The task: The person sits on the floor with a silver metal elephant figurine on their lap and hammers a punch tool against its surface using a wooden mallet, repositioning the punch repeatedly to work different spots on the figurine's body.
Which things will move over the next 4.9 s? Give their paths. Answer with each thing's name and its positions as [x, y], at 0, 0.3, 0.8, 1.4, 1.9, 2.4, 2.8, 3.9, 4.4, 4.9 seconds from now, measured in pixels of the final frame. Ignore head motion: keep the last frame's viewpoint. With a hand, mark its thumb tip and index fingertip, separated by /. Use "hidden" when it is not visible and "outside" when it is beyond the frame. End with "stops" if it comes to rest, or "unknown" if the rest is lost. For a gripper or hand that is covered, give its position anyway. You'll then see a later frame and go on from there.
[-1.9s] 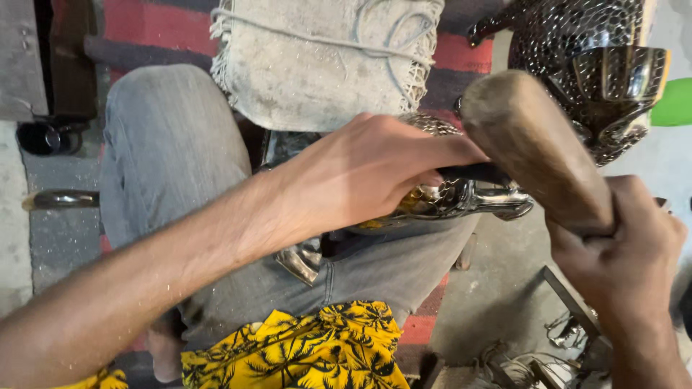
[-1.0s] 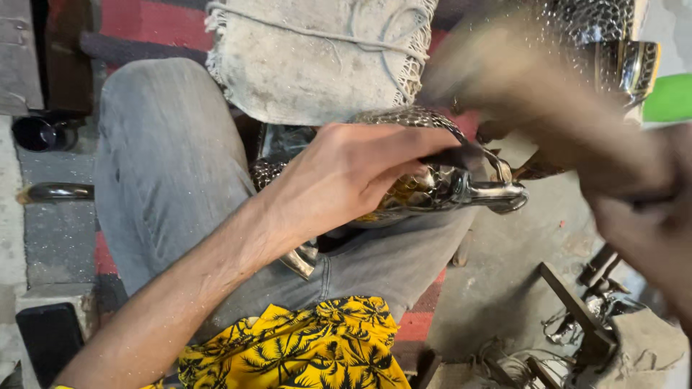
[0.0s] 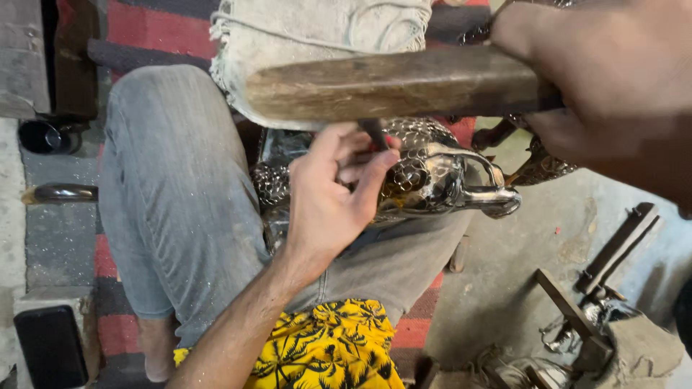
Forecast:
wooden mallet: [422, 84] [442, 70] [684, 131] [551, 209] [585, 290] [541, 336] [550, 310] [590, 322] [567, 321] [522, 301]
metal punch with red band: [375, 134] [404, 128] [426, 143] [458, 191] [453, 227] [437, 250] [475, 215] [467, 225] [455, 233] [443, 242]
left hand: [386, 155]/[375, 123] [402, 159]/[399, 118] [410, 167]/[425, 124] [413, 180]/[479, 175] [422, 204]/[468, 225] [421, 206]/[467, 235] [436, 203]/[497, 212] [437, 186]/[468, 203] [432, 193]/[458, 213] [441, 195]/[487, 211]
right hand: [501, 104]/[482, 50] [514, 103]/[512, 64] [634, 159]/[646, 170] [539, 229]/[558, 225] [504, 244]/[517, 260] [488, 259]/[521, 271] [453, 266]/[464, 270] [511, 277]/[514, 290] [485, 275]/[498, 284] [471, 267]/[481, 276]

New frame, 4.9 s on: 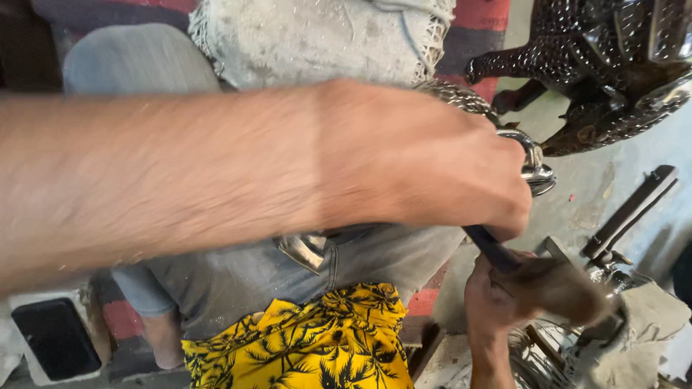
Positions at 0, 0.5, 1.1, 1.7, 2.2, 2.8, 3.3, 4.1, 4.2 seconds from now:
wooden mallet: [551, 287] [686, 235] outside [550, 117] [633, 212] [529, 313] [559, 269] [601, 315] [534, 268]
metal punch with red band: [487, 245] [427, 136] [424, 127] [459, 147] [496, 191] [472, 239] [505, 259] [499, 226] [493, 230]
left hand: [486, 187]/[547, 209] [428, 164]/[433, 125] [426, 157]/[423, 109] [447, 170]/[477, 132] [450, 189]/[519, 177] [451, 201]/[489, 240] [478, 214]/[517, 237] [456, 214]/[523, 226] [442, 206]/[501, 224]
right hand: [495, 250]/[506, 259] [609, 223]/[647, 212] [636, 136]/[658, 94] [607, 186]/[644, 160] [556, 208]/[571, 216] [509, 234]/[527, 254] [481, 237]/[495, 240] [511, 256]/[531, 259] [500, 247]/[514, 255]

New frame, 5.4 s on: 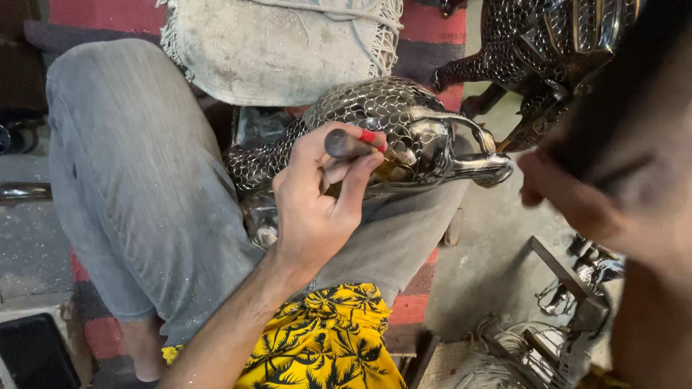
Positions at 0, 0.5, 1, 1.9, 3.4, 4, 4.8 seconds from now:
wooden mallet: [633, 92] [534, 45] [431, 107] [505, 182] [591, 197] [617, 228] [591, 226]
metal punch with red band: [350, 145] [345, 142] [370, 149] [439, 173] [450, 159] [442, 171] [448, 163]
left hand: [370, 158]/[351, 130] [363, 153]/[348, 135] [388, 154]/[387, 124] [391, 165]/[452, 162] [417, 173]/[472, 142] [409, 183]/[462, 156] [408, 168]/[467, 148]
right hand: [528, 160]/[548, 151] [521, 115]/[524, 72] [539, 119]/[545, 100] [502, 190]/[527, 192] [483, 214]/[493, 219] [509, 209]/[519, 227] [492, 216]/[498, 223]

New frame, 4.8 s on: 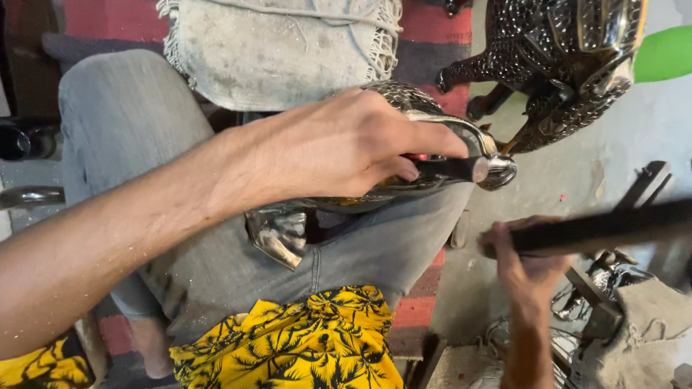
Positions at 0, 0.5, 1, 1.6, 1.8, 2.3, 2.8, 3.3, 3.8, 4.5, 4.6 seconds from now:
wooden mallet: [600, 231] [571, 193] [517, 117] [557, 32] [450, 49] [500, 128] [526, 191] [565, 256] [595, 219] [514, 136] [512, 122]
metal punch with red band: [446, 169] [440, 173] [389, 142] [366, 144] [374, 144] [407, 155] [446, 184] [466, 141] [456, 174] [444, 149] [430, 143]
left hand: [406, 174]/[464, 154] [403, 177]/[454, 160] [388, 158]/[402, 118] [377, 159]/[366, 134] [384, 164]/[375, 147] [403, 172]/[421, 138] [393, 179]/[435, 169] [433, 165]/[489, 124] [427, 181]/[481, 165] [415, 168]/[452, 135] [415, 163]/[435, 130]
right hand: [497, 219]/[504, 226] [525, 196]/[561, 207] [548, 170]/[581, 164] [537, 125]/[567, 56] [551, 138]/[579, 96] [551, 179]/[581, 157] [511, 197]/[541, 191] [471, 228]/[489, 232] [498, 220]/[502, 227] [535, 177]/[554, 181] [541, 169]/[556, 173]

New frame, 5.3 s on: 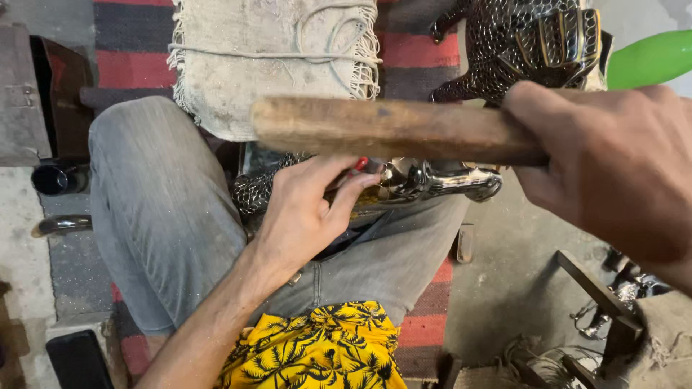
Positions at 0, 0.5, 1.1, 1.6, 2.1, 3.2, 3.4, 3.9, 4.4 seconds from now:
wooden mallet: [411, 130] [349, 90] [340, 124] [533, 72] [482, 156] [534, 252] [552, 296] [548, 258] [565, 166]
metal punch with red band: [355, 165] [333, 168] [349, 166] [410, 155] [422, 169] [442, 216] [442, 227] [447, 204] [431, 162]
left hand: [365, 177]/[364, 149] [355, 178]/[329, 159] [369, 176]/[358, 163] [390, 177]/[402, 143] [398, 185]/[424, 157] [404, 202]/[462, 215] [404, 204]/[450, 227] [409, 190]/[456, 198] [403, 180]/[439, 146]
right hand: [525, 156]/[532, 129] [491, 139]/[505, 91] [489, 139]/[496, 100] [519, 142]/[542, 113] [513, 195]/[519, 188] [449, 252]/[457, 252] [472, 256]/[492, 263] [480, 245]/[490, 257] [508, 202]/[515, 209]

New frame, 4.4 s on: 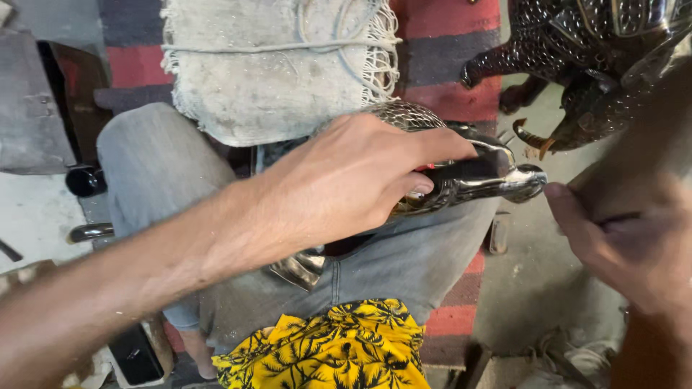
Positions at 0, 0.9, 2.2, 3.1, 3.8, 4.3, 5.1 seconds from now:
wooden mallet: [638, 157] [425, 110] [599, 286] [607, 264] [622, 235] [652, 129] [622, 126]
metal punch with red band: [460, 169] [377, 163] [478, 229] [478, 214] [477, 184] [459, 151] [456, 166]
left hand: [425, 189]/[470, 148] [392, 183]/[385, 140] [422, 218]/[490, 222] [427, 203]/[496, 203] [415, 180]/[490, 170] [424, 175]/[463, 132] [432, 194]/[459, 137]
right hand: [557, 199]/[565, 208] [521, 128]/[530, 98] [518, 258]/[556, 256] [518, 256]/[538, 257] [543, 222]/[547, 235] [574, 176]/[590, 184] [526, 196]/[547, 198]

